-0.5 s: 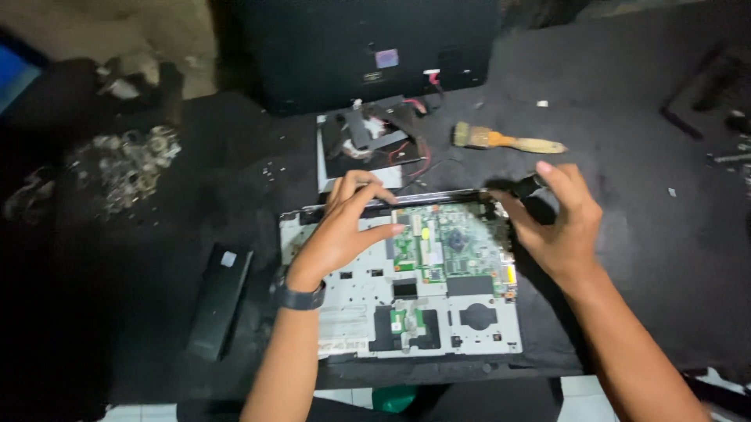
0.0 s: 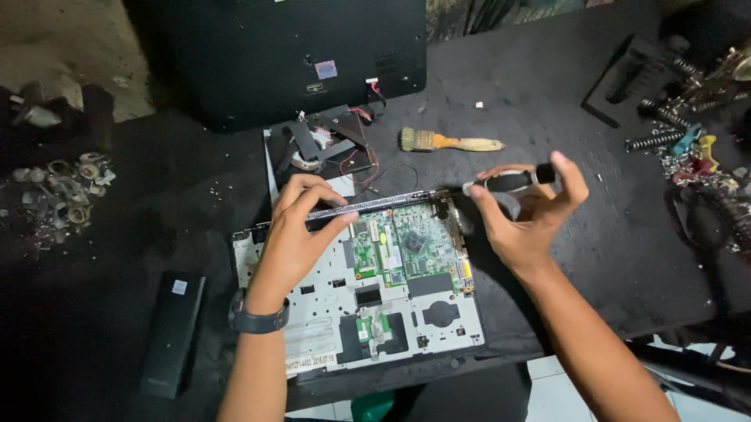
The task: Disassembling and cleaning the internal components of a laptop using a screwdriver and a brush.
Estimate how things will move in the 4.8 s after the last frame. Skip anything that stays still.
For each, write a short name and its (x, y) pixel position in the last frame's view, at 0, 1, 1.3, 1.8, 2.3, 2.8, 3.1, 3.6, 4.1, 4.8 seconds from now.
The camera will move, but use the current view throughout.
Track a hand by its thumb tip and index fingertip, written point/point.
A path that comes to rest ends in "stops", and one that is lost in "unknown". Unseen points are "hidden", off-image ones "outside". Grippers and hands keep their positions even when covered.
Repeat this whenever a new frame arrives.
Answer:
black and silver screwdriver: (502, 182) (455, 217) (452, 217) (481, 186) (475, 175) (432, 189) (377, 185) (368, 195) (351, 210) (356, 213)
left hand: (353, 219)/(347, 207) (268, 179)/(267, 178) (232, 188)/(228, 183) (246, 179)/(249, 179) (372, 244)/(371, 209) (365, 253)/(359, 211) (365, 254)/(356, 212) (364, 253)/(351, 217) (361, 251)/(347, 224) (364, 253)/(349, 224)
right hand: (476, 184)/(543, 153) (431, 233)/(486, 212) (428, 229)/(479, 207) (462, 186)/(520, 172) (464, 185)/(515, 144) (409, 204)/(462, 151) (368, 200)/(390, 151) (364, 212)/(377, 172) (354, 224)/(342, 193) (352, 228)/(345, 190)

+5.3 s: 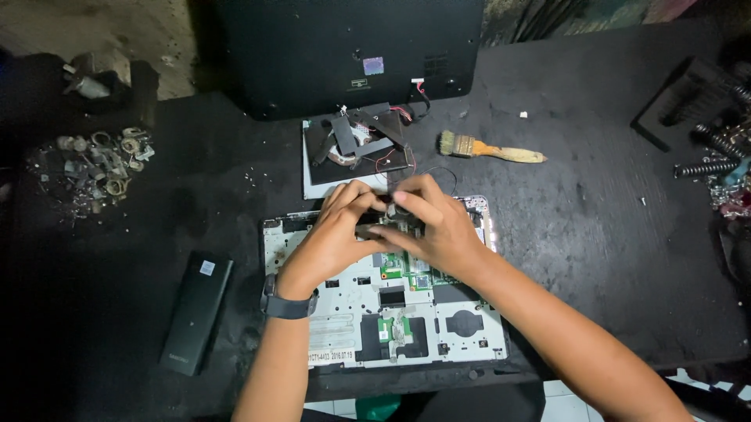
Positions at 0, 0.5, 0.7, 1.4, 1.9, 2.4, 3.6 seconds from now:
black and silver screwdriver: (394, 209) (397, 203) (399, 203) (399, 201) (423, 184) (434, 182) (419, 195)
left hand: (393, 247)/(382, 219) (391, 249)/(382, 216) (393, 250)/(382, 216) (394, 252)/(383, 216) (393, 247)/(387, 210) (363, 197)/(362, 191) (382, 218)/(382, 202)
right hand: (382, 224)/(395, 187) (380, 221)/(395, 178) (385, 218)/(399, 175) (387, 217)/(398, 174) (405, 200)/(448, 151) (416, 204)/(464, 157) (399, 224)/(424, 161)

